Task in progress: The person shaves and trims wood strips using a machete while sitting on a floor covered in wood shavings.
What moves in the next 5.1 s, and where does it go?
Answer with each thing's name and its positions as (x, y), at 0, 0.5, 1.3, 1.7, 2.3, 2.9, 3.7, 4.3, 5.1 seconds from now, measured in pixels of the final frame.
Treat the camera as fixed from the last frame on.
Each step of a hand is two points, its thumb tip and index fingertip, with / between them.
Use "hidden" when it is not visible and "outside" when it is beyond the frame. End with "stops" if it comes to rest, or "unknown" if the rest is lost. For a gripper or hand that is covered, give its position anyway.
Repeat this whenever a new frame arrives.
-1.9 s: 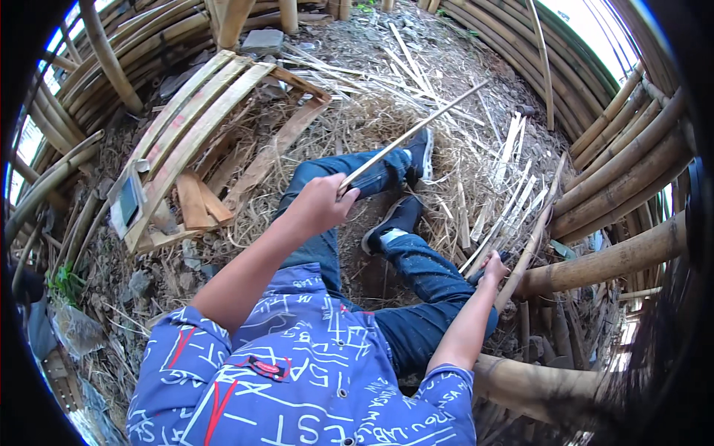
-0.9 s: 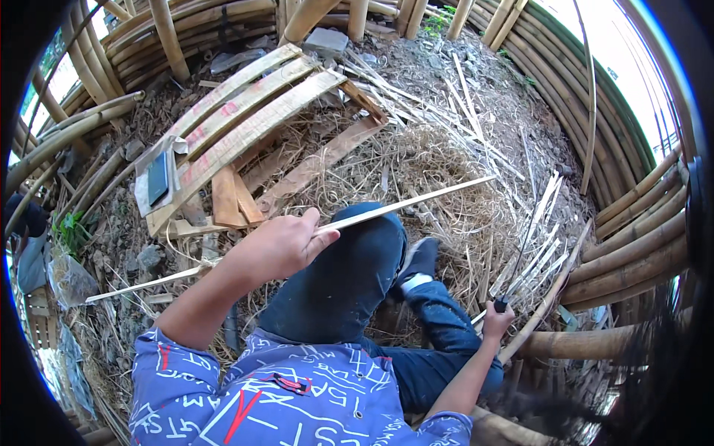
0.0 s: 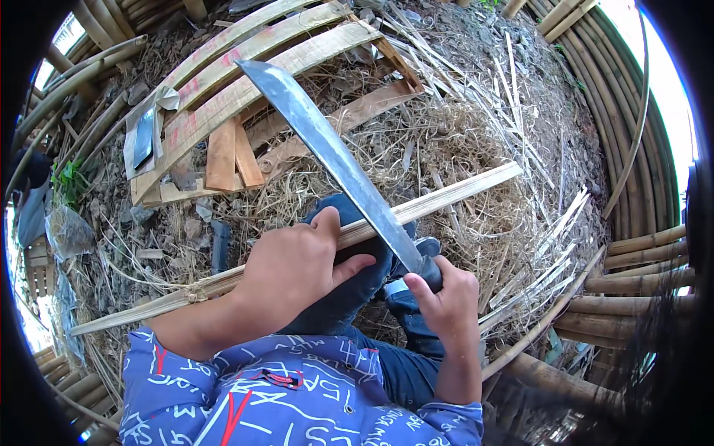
long bamboo strip: (337, 239) (338, 239) (316, 225) (341, 231) (329, 237) (329, 238) (338, 228) (343, 221) (345, 214)
machete with dark handle: (348, 169) (463, 168) (358, 169) (376, 166) (376, 179) (395, 181) (384, 176) (404, 167) (433, 162)
left hand: (368, 258)/(315, 235) (367, 257)/(319, 237) (316, 245)/(273, 227) (336, 246)/(303, 243) (344, 244)/(306, 242) (348, 246)/(309, 244) (342, 238)/(308, 239) (335, 234)/(300, 236) (331, 230)/(292, 233)
right hand: (397, 274)/(423, 271) (462, 253)/(470, 268) (385, 273)/(408, 275) (400, 273)/(421, 276) (413, 269)/(437, 271) (421, 272)/(450, 278) (422, 262)/(441, 272) (437, 250)/(454, 258) (461, 240)/(477, 247)

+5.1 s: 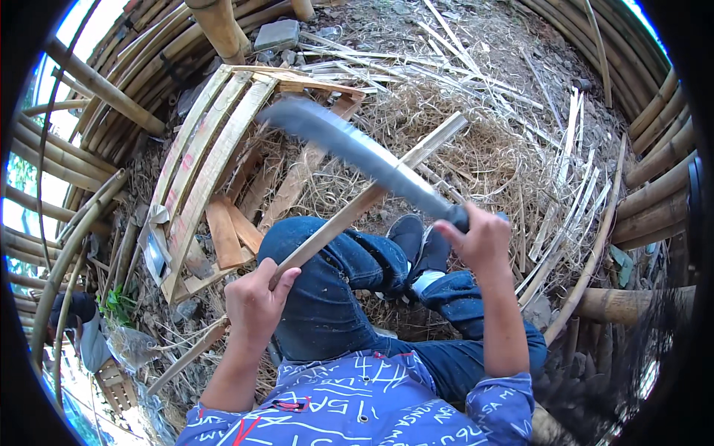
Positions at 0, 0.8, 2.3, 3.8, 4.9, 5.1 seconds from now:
long bamboo strip: (307, 248) (316, 235) (309, 215) (304, 234) (301, 240) (299, 243)
machete with dark handle: (374, 162) (448, 126) (388, 129) (333, 201) (353, 164) (323, 217)
left hand: (299, 266)/(272, 280) (293, 263)/(266, 276) (280, 256)/(258, 276) (285, 256)/(264, 274) stops
right hand: (435, 219)/(465, 216) (466, 187)/(484, 202) (420, 209)/(442, 212) (397, 230)/(432, 212) (427, 224)/(438, 220) (406, 230)/(415, 226)

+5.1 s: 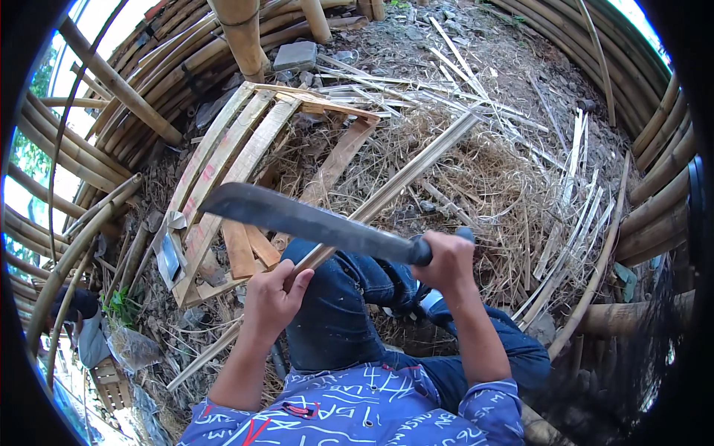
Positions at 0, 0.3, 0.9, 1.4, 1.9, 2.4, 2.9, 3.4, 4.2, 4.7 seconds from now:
machete with dark handle: (340, 232) (370, 161) (343, 223) (355, 209) (379, 178) (425, 153) (448, 135) (457, 135) (457, 140) (484, 203)
right hand: (417, 247)/(427, 243) (428, 236)/(435, 232) (426, 242)/(432, 236) (437, 234)/(442, 230) (455, 224)/(460, 221) (467, 220)/(474, 216) (486, 212)/(490, 210) (492, 208)/(496, 210) (495, 207)/(497, 205) (476, 254)/(478, 259)

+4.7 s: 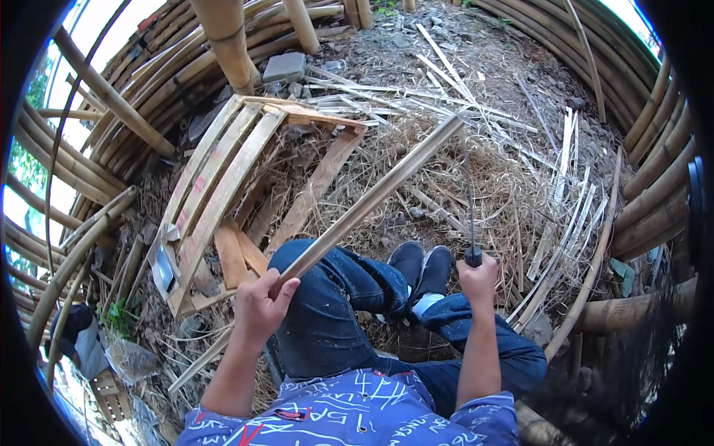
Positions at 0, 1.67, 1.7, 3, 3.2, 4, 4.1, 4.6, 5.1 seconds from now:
long bamboo strip: (310, 255) (294, 281) (294, 278) (298, 276) (295, 272) (292, 274) (290, 277) (289, 281) (283, 286)
machete with dark handle: (471, 206) (479, 171) (492, 174) (465, 173) (473, 193) (309, 221) (310, 221) (385, 174) (352, 188)
left hand: (297, 276)/(275, 291) (309, 279)/(286, 287) (307, 278)/(284, 286) (304, 276)/(288, 285) stops
right hand: (464, 257)/(467, 262) (483, 239)/(487, 236) (493, 239)/(498, 238) (481, 227)/(487, 227) (470, 237)/(473, 242) (379, 259)/(386, 253) (388, 254)/(394, 248) (427, 238)/(434, 235) (414, 241)/(423, 234)

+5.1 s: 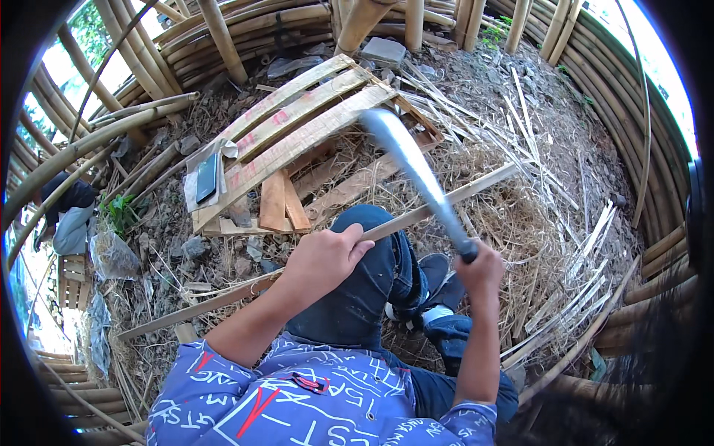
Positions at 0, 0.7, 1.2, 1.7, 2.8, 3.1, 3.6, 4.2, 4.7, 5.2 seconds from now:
long bamboo strip: (346, 242) (358, 237) (350, 242) (344, 240) (359, 234) (356, 237) (354, 242) (361, 229) (360, 231) (353, 234)
machete with dark handle: (427, 184) (374, 209) (451, 185) (358, 205) (485, 281) (371, 198) (383, 210) (519, 229) (430, 187) (393, 196)
left hand: (372, 241)/(351, 241) (367, 240)/(350, 238) (374, 241)/(354, 240) (366, 240)/(361, 231) (364, 238)/(348, 237) (365, 239)/(352, 236) (367, 242)/(353, 240) (359, 234)/(343, 234) stops
right hand: (461, 251)/(469, 248) (434, 257)/(441, 249) (469, 258)/(476, 258) (417, 266)/(427, 258) (468, 276)/(472, 284) (394, 270)/(415, 274) (418, 273)/(447, 269) (505, 277)/(493, 298) (433, 268)/(436, 280) (419, 261)/(440, 263)

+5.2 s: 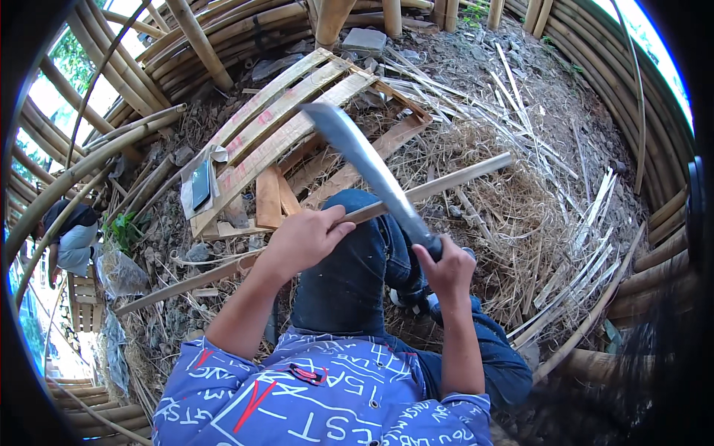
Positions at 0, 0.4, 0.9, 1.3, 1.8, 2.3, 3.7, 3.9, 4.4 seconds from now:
machete with dark handle: (383, 181) (436, 185) (434, 183) (368, 179) (483, 174) (436, 170) (456, 171) (433, 172) (473, 175)
right hand: (414, 243)/(438, 243) (442, 248)/(452, 260) (433, 249)/(443, 262) (401, 246)/(426, 246) (480, 232)/(485, 246) (440, 239)/(451, 250) (464, 226)/(477, 240) (442, 239)/(458, 248) (473, 232)/(481, 246)

